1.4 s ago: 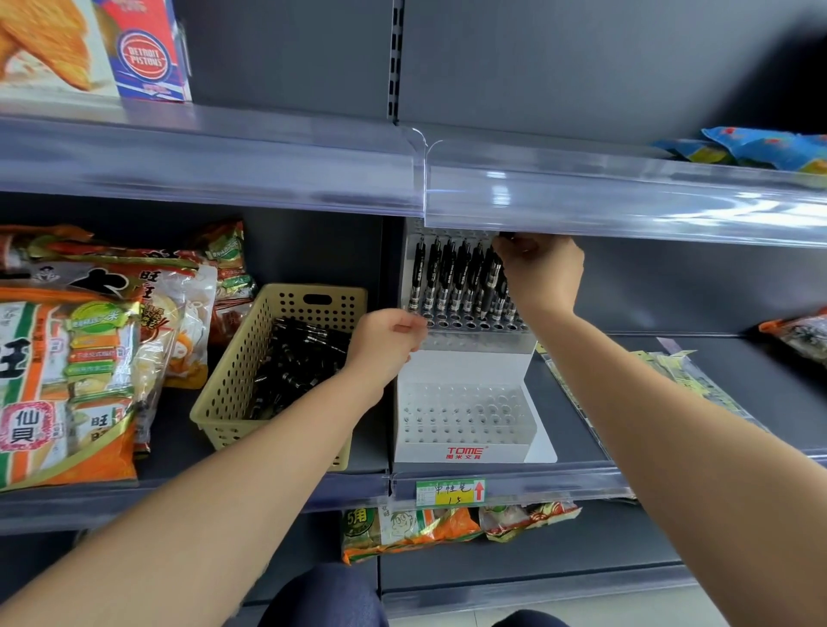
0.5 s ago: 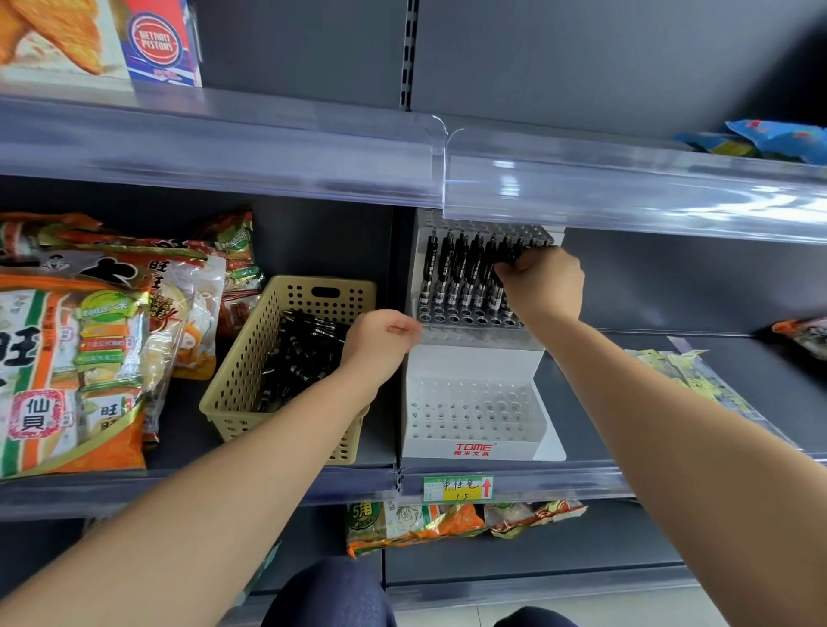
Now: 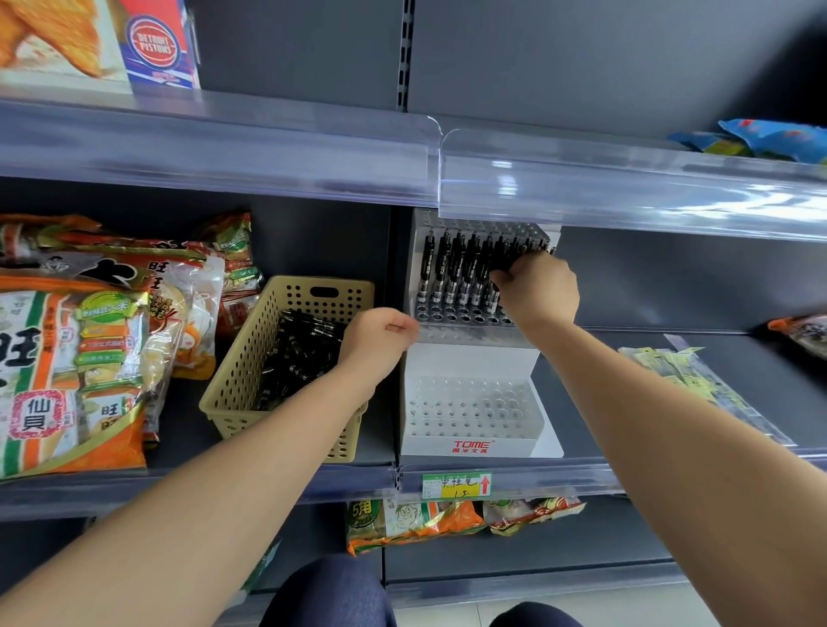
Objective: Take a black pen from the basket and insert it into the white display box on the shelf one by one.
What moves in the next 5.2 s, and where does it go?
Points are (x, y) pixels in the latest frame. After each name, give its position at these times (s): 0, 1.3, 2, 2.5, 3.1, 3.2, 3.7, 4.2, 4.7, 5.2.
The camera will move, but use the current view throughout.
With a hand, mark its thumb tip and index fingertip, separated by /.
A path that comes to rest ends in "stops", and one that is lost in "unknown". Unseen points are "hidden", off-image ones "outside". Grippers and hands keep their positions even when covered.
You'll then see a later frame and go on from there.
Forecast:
bunch of black pens: hidden hidden hidden (316, 362) (308, 334) (307, 324) (306, 293) (311, 280) (292, 267) (326, 289)
left hand: (415, 331)/(422, 326) (301, 401)/(295, 347) (340, 345)/(326, 343) (327, 392)/(311, 366) (305, 355)/(301, 346) (314, 348)/(306, 331) (332, 327)/(321, 303) (336, 314)/(338, 295) (324, 289)/(312, 285) (346, 346)/(335, 329)
right hand: (498, 270)/(511, 293) (347, 352)/(346, 352) (359, 347)/(341, 341) (360, 346)/(343, 340) (360, 347)/(343, 341) (357, 346)/(342, 341) (335, 271)/(352, 273) (312, 281)/(321, 280) (324, 339)/(323, 339) (340, 280)/(356, 285)

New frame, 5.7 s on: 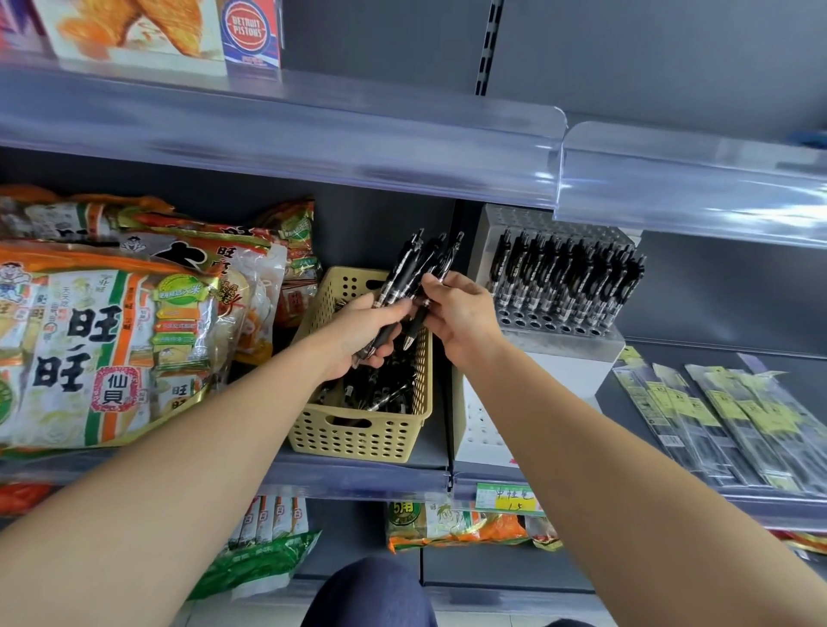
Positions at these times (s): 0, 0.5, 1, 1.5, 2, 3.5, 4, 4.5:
bunch of black pens: (394, 295) (394, 291) (420, 298) (456, 302) (478, 307) (477, 306) (483, 304) (480, 296)
black pen: (434, 288) (451, 281) (482, 301) (564, 272) (564, 276) (556, 289) hidden hidden
left hand: (409, 307)/(405, 312) (416, 309)/(413, 303) (441, 312)/(441, 309) (486, 330)/(482, 320) (509, 338)/(500, 326) (505, 333)/(500, 322) (512, 332)/(505, 318) (512, 324)/(509, 311)
right hand: (420, 281)/(434, 284) (443, 279)/(453, 266) (486, 283)/(500, 276) (563, 246)/(574, 239) (565, 260)/(567, 257) (570, 272)/(566, 279) (545, 250)/(536, 278) (530, 279)/(529, 278)

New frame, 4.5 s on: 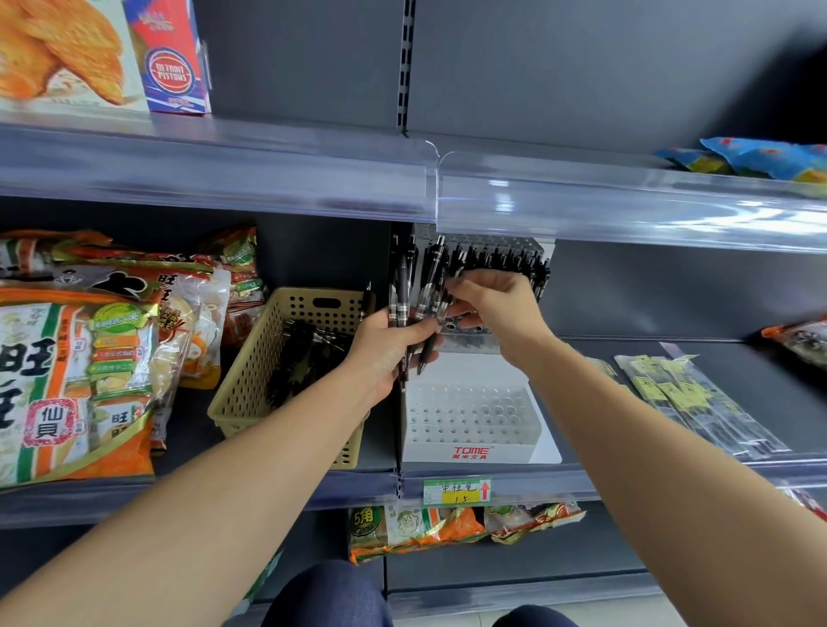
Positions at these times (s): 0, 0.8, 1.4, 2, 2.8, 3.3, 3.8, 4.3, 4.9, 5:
bunch of black pens: (407, 304) (402, 310) (401, 310) (400, 313) (384, 304) (383, 311) (379, 311) (375, 310) (381, 311) (383, 310)
black pen: (442, 304) (468, 285) (467, 296) hidden hidden hidden hidden hidden hidden hidden
black pen: hidden hidden hidden (434, 302) (456, 282) (461, 277) (453, 281) (451, 289) stops
left hand: (438, 327)/(435, 315) (427, 332)/(420, 323) (426, 331)/(423, 327) (428, 325)/(432, 325) (407, 306)/(405, 319) (406, 317)/(406, 322) (401, 316)/(403, 319) (398, 313)/(400, 315) (402, 313)/(406, 313) (405, 314)/(409, 314)
right hand: (448, 285)/(448, 285) (482, 271)/(485, 294) (475, 282)/(476, 304) (460, 267)/(451, 285) (471, 255)/(469, 248) (473, 249)/(462, 253) (466, 269)/(455, 279) (463, 278)/(464, 299) stops

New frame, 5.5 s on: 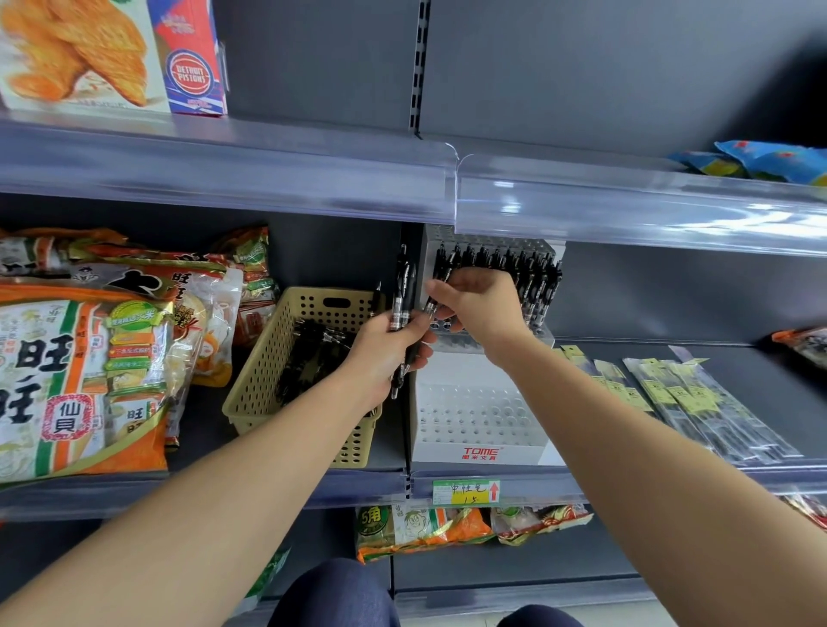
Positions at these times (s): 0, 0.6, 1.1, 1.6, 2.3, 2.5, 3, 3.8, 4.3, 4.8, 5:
bunch of black pens: (401, 310) (380, 310) (380, 315) (385, 313) (384, 314) (386, 314) (393, 329) hidden hidden hidden hidden
black pen: (434, 295) (466, 278) (452, 281) (450, 290) (449, 293) (449, 292) hidden hidden hidden hidden hidden
black pen: hidden hidden hidden hidden hidden hidden hidden (428, 278) (431, 286) (451, 277) (446, 277)
black pen: hidden hidden hidden hidden hidden hidden hidden (394, 299) (386, 314) (390, 311) (393, 307)
left hand: (426, 318)/(429, 320) (396, 306)/(404, 317) (395, 316)/(398, 322) (395, 316)/(401, 321) (397, 317)/(402, 326) (397, 318)/(404, 325) (402, 317)/(411, 321) (404, 307)/(413, 305) (409, 328)/(406, 321) (402, 318)/(399, 316) (389, 310)/(401, 315)
right hand: (427, 283)/(438, 285) (467, 247)/(470, 261) (448, 261)/(463, 261) (449, 274)/(458, 295) (449, 284)/(462, 304) (444, 283)/(460, 301) (413, 312)/(405, 306) (420, 298)/(424, 288) (437, 264)/(448, 268) (454, 247)/(455, 258) (450, 244)/(452, 257)

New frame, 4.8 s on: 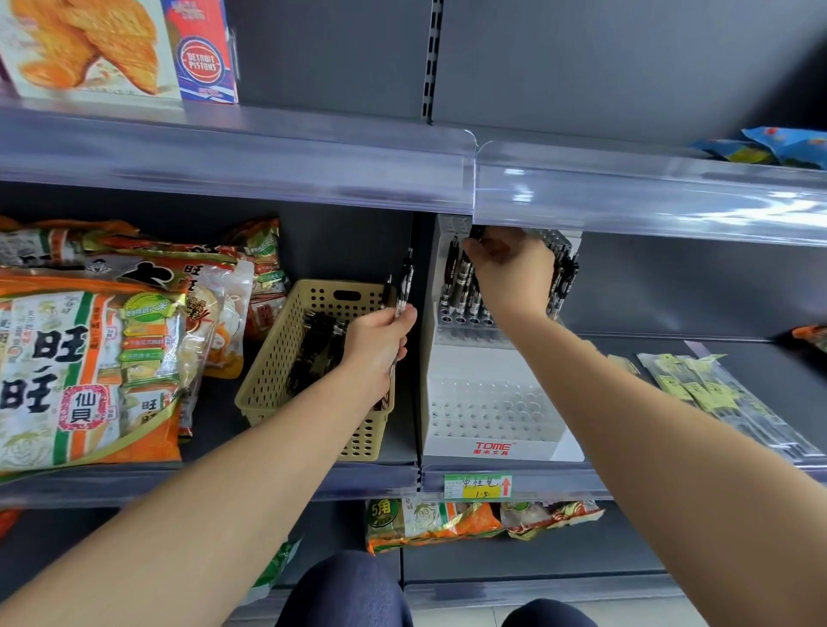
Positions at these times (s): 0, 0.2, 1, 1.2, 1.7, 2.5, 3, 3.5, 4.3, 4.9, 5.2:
black pen: (465, 269) (460, 269) (448, 279) (448, 281) (447, 282) hidden hidden hidden hidden hidden hidden
black pen: (402, 304) (405, 300) (400, 297) (402, 297) (404, 298) (430, 303) (532, 278) (577, 276) (565, 289) stops
left hand: (415, 311)/(411, 309) (401, 303)/(413, 308) (399, 302)/(405, 303) (400, 303)/(406, 303) (402, 302)/(407, 302) (429, 307)/(436, 301) (471, 328)/(479, 324) (466, 348)/(478, 344) (457, 349)/(467, 342) stops
right hand: (469, 238)/(470, 250) (465, 235)/(466, 248) (448, 262)/(460, 283) (447, 263)/(458, 275) (452, 265)/(466, 286) (446, 255)/(444, 271) (534, 246)/(535, 249) (581, 250)/(579, 255) (568, 282)/(572, 292) (565, 284)/(574, 305) (561, 285)/(577, 301)

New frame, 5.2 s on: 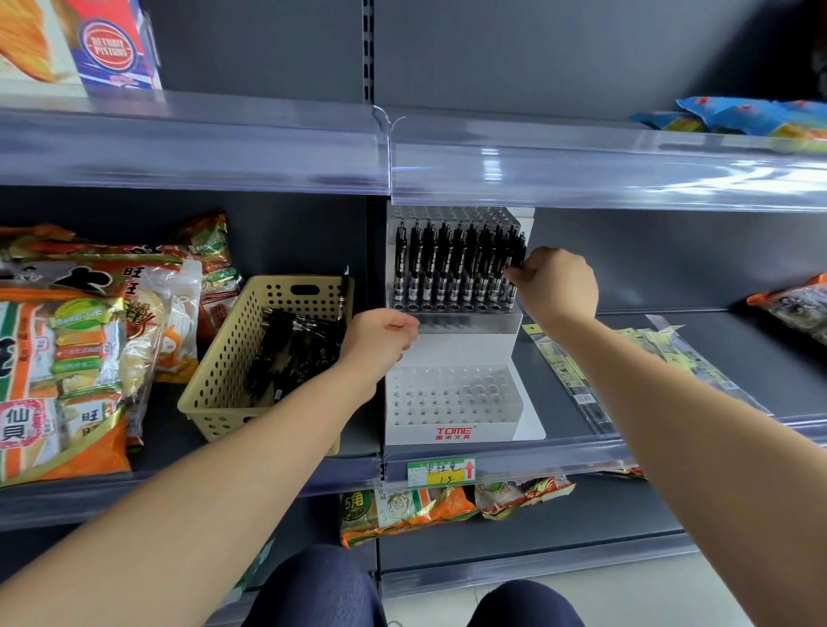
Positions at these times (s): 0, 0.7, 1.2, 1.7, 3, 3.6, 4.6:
bunch of black pens: hidden hidden hidden hidden hidden (302, 373) (267, 315)
left hand: (411, 331)/(420, 323) (409, 331)/(419, 324) (399, 326)/(408, 319) (343, 324)/(353, 324) (313, 379)/(282, 352) (317, 379)/(295, 360) (299, 316)/(244, 299)
right hand: (509, 266)/(527, 282) (516, 268)/(527, 289) (506, 270)/(527, 296) (380, 316)/(389, 324) (342, 346)/(342, 358) (342, 346)/(336, 359) (323, 334)/(335, 317)

